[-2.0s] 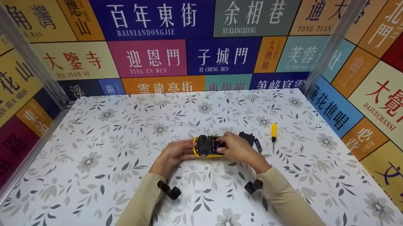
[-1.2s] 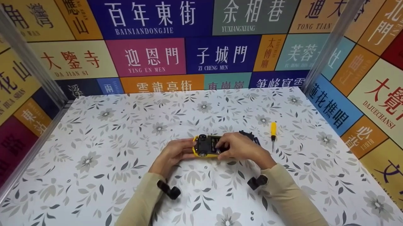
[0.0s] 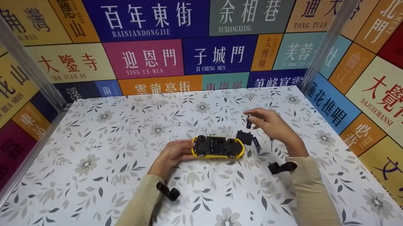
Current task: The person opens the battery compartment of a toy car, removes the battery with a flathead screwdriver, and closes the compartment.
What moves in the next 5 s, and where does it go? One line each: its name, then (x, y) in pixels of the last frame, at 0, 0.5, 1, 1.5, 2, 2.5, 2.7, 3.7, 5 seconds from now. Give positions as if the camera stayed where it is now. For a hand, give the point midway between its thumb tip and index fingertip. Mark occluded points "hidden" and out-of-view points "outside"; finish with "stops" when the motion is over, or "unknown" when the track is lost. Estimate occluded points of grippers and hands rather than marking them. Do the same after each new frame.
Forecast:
dark blue battery: (249, 122) (255, 126) (261, 134) (262, 142) stops
right hand: (250, 114) (255, 117) (260, 126) (263, 133) (262, 134) (261, 120) (259, 116) (219, 141) (216, 141)

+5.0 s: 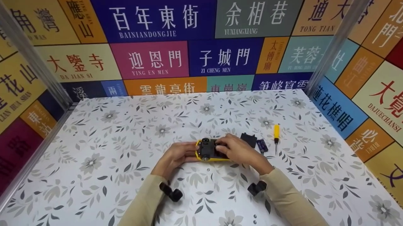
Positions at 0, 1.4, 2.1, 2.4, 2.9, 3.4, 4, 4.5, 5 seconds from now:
black and gold battery: (217, 148) (223, 137) (255, 123) (264, 124) (269, 133) (270, 142) (269, 145) stops
yellow-handled screwdriver: (276, 137) (276, 137) (276, 137) (276, 137) (276, 132) (276, 128) (273, 129) (270, 129) (272, 132)
right hand: (220, 143) (227, 130) (257, 114) (266, 115) (269, 124) (270, 133) (270, 137) (270, 136) (262, 128)

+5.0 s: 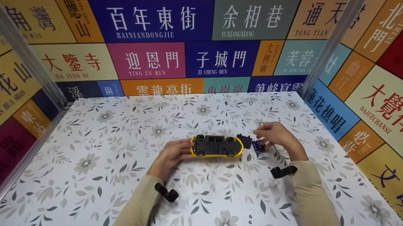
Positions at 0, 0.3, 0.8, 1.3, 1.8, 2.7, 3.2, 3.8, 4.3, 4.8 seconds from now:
yellow toy car: (217, 146) (215, 139) (210, 128) (210, 122) (218, 123) (223, 126) (218, 135) (215, 143) stops
left hand: (198, 139) (196, 135) (191, 129) (192, 125) (202, 129) (209, 135) (206, 129) (207, 132) (208, 134) (210, 137)
right hand: (258, 129) (252, 124) (242, 121) (235, 121) (239, 117) (242, 115) (235, 121) (229, 127) stops

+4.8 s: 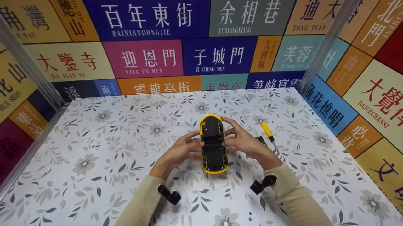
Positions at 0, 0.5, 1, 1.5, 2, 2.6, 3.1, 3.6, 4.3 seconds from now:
left hand: (209, 134) (209, 137) (207, 139) (205, 141) (205, 143) stops
right hand: (226, 127) (226, 128) (230, 128) (242, 125) (248, 126) (249, 130) (250, 133) (249, 133) (249, 126)

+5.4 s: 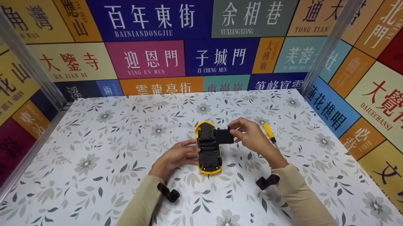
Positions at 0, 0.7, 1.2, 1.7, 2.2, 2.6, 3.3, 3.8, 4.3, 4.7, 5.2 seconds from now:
black battery cover: (225, 136) (213, 139) (209, 144) stops
right hand: (233, 126) (223, 129) (217, 133) (217, 134) (216, 135) (217, 135) stops

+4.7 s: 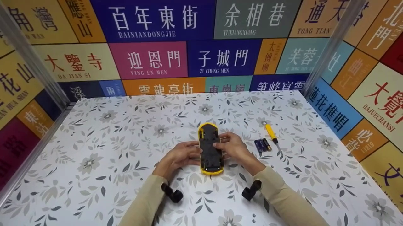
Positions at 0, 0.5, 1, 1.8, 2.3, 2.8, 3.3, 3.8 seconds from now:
yellow toy car: (211, 149) (210, 148) (211, 149) (201, 138) (201, 138) (202, 138) (199, 137) (201, 134)
black battery cover: (211, 148) (210, 148) (211, 148) (202, 138) (204, 138) hidden hidden hidden
left hand: (206, 144) (205, 144) (205, 143) (198, 134) stops
right hand: (220, 137) (220, 138) (221, 138) (216, 134) (209, 136) (207, 136) (206, 137) (212, 134)

